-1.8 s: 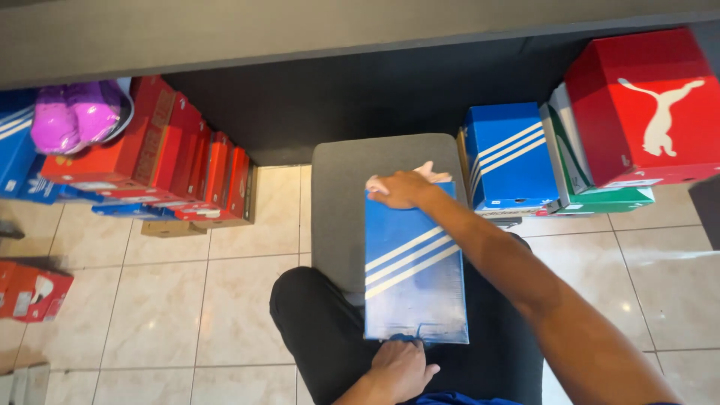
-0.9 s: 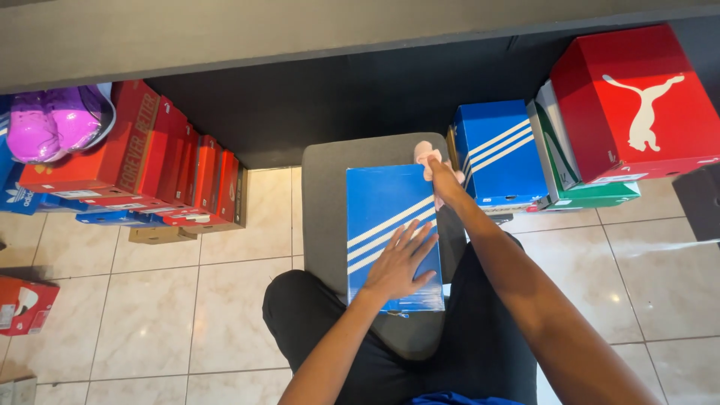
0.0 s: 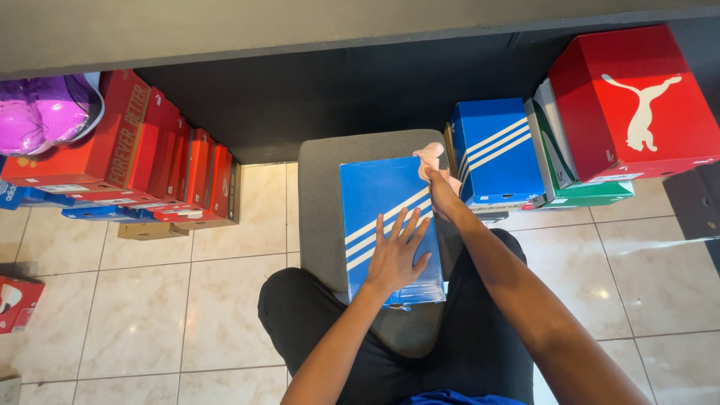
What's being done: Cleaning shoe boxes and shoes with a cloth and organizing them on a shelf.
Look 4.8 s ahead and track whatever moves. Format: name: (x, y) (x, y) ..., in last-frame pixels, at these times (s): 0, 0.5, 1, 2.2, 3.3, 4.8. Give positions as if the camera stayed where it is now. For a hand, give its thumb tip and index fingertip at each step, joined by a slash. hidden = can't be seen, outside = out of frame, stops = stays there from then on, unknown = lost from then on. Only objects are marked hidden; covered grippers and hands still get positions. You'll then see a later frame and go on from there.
blue Adidas shoe box: (390, 231) (390, 229) (389, 228) (377, 205) (373, 192) (366, 236)
pink cleaning cloth: (433, 164) (433, 164) (434, 163) (431, 185) (434, 210) (437, 172)
right hand: (418, 160)/(410, 178) (419, 161)/(406, 173) (420, 159)/(407, 170) (419, 178)/(402, 192) (425, 207)/(418, 204) (448, 165)/(442, 167)

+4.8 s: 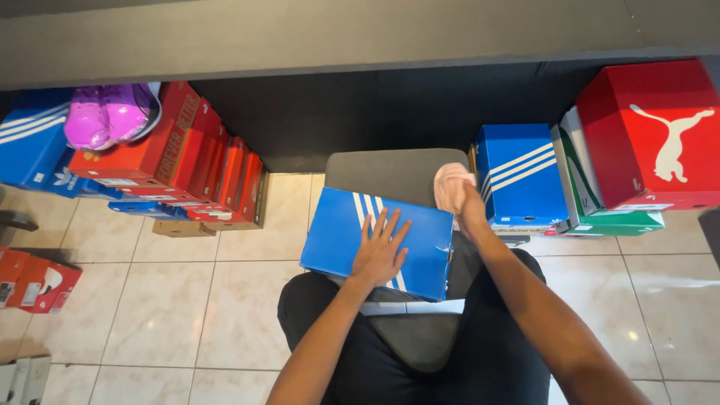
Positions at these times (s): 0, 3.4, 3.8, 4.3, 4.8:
blue Adidas shoe box: (379, 243) (401, 237) (397, 239) (407, 213) (408, 247)
pink cleaning cloth: (452, 188) (382, 199) (415, 242) (534, 328) (504, 258)
left hand: (408, 248)/(412, 224) (328, 249)/(350, 244) (357, 256)/(353, 240) (424, 257)/(426, 230) (395, 351)/(402, 339)
right hand: (463, 181)/(457, 183) (371, 238)/(361, 213) (413, 279)/(401, 256) (524, 311)/(522, 303) (522, 268)/(524, 257)

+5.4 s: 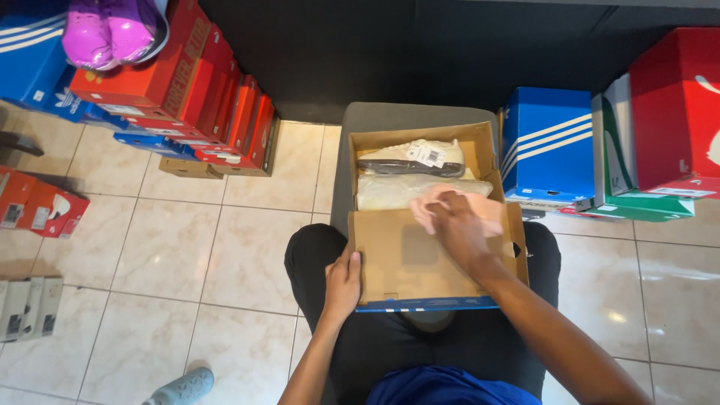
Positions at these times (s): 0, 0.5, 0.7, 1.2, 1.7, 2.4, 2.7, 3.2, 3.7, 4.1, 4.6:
blue Adidas shoe box: (429, 211) (429, 199) (429, 196) stops
pink cleaning cloth: (456, 210) (388, 222) (391, 247) (487, 257) (440, 201) (391, 234) (389, 210) (391, 256) (479, 263) (487, 211) (420, 206)
left hand: (358, 252)/(356, 239) (343, 224)/(357, 219) (344, 223)/(354, 217) (347, 222)/(357, 212) (346, 225)/(356, 214) (342, 222)/(360, 222) (341, 223)/(359, 223) (342, 224)/(355, 217) stops
right hand: (432, 220)/(425, 216) (359, 235)/(355, 232) (364, 268)/(360, 267) (487, 268)/(485, 262) (408, 200)/(413, 182) (367, 250)/(356, 238) (361, 219)/(359, 203) (359, 292)/(355, 261) (457, 297)/(458, 261) (465, 232)/(491, 201) (411, 218)/(412, 192)

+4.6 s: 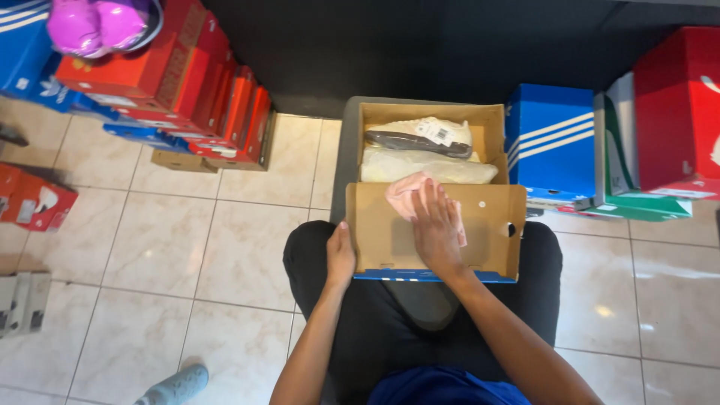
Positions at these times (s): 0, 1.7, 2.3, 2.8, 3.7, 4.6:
blue Adidas shoe box: (433, 189) (441, 153) (443, 153) (443, 153) (443, 153) (417, 162)
pink cleaning cloth: (423, 205) outside (459, 199) (399, 145) (530, 193) (463, 244)
left hand: (342, 223)/(353, 216) (339, 188)/(353, 187) (352, 261)/(364, 255) (319, 297)/(331, 289) (364, 226)/(378, 225) (375, 130)/(375, 122)
right hand: (413, 217)/(414, 190) outside (374, 159)/(378, 177) (375, 152)/(371, 134) (473, 239)/(471, 236) (372, 253)/(381, 225)

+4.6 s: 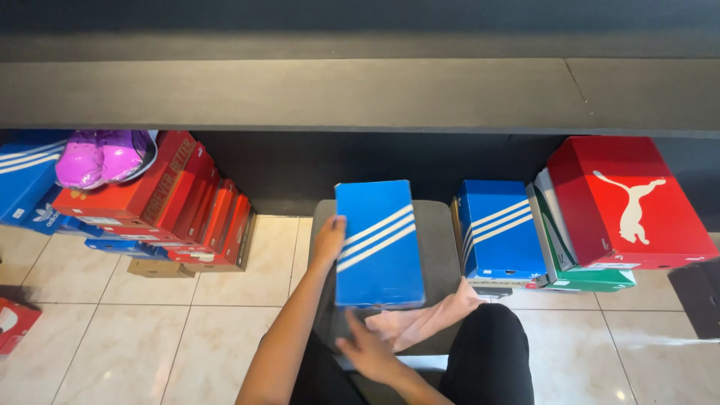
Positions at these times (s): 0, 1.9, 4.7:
blue Adidas shoe box: (378, 244) (509, 154) outside
left hand: (338, 220)/(339, 213) (435, 129)/(424, 110) (477, 123)/(489, 94)
right hand: (342, 336)/(350, 307) (626, 202)/(580, 200) outside

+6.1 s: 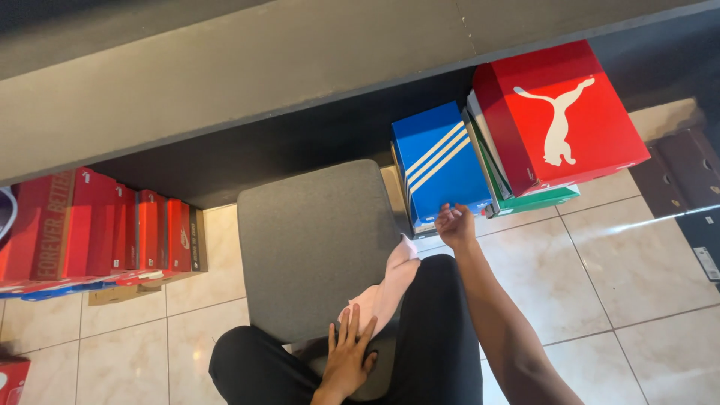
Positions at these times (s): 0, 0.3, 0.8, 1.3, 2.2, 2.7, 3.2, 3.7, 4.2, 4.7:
pink cleaning cloth: (382, 292) (382, 291) (380, 290) (379, 290) (386, 287) (396, 284) (323, 383) (251, 274) (308, 347) (283, 341)
blue Adidas shoe box: (440, 164) (438, 162) (436, 168) (431, 170) (303, 235) (274, 272) (203, 365) (203, 365) (249, 284) (329, 302)
left hand: (374, 352)/(375, 316) (373, 350)/(374, 314) (370, 350)/(372, 315) (371, 350)/(372, 314) (372, 342)/(377, 311) (385, 358)/(385, 342) (236, 370)/(245, 362) (111, 293)/(129, 301) (241, 294)/(228, 279) (307, 263)/(316, 236)
right hand: (450, 203)/(449, 204) (446, 221)/(447, 209) (440, 226)/(445, 225) (439, 209)/(443, 208) (336, 285)/(334, 274) (322, 334)/(322, 322) outside/(373, 380) (321, 201)/(321, 200) (312, 301)/(294, 279) (326, 382)/(322, 365)

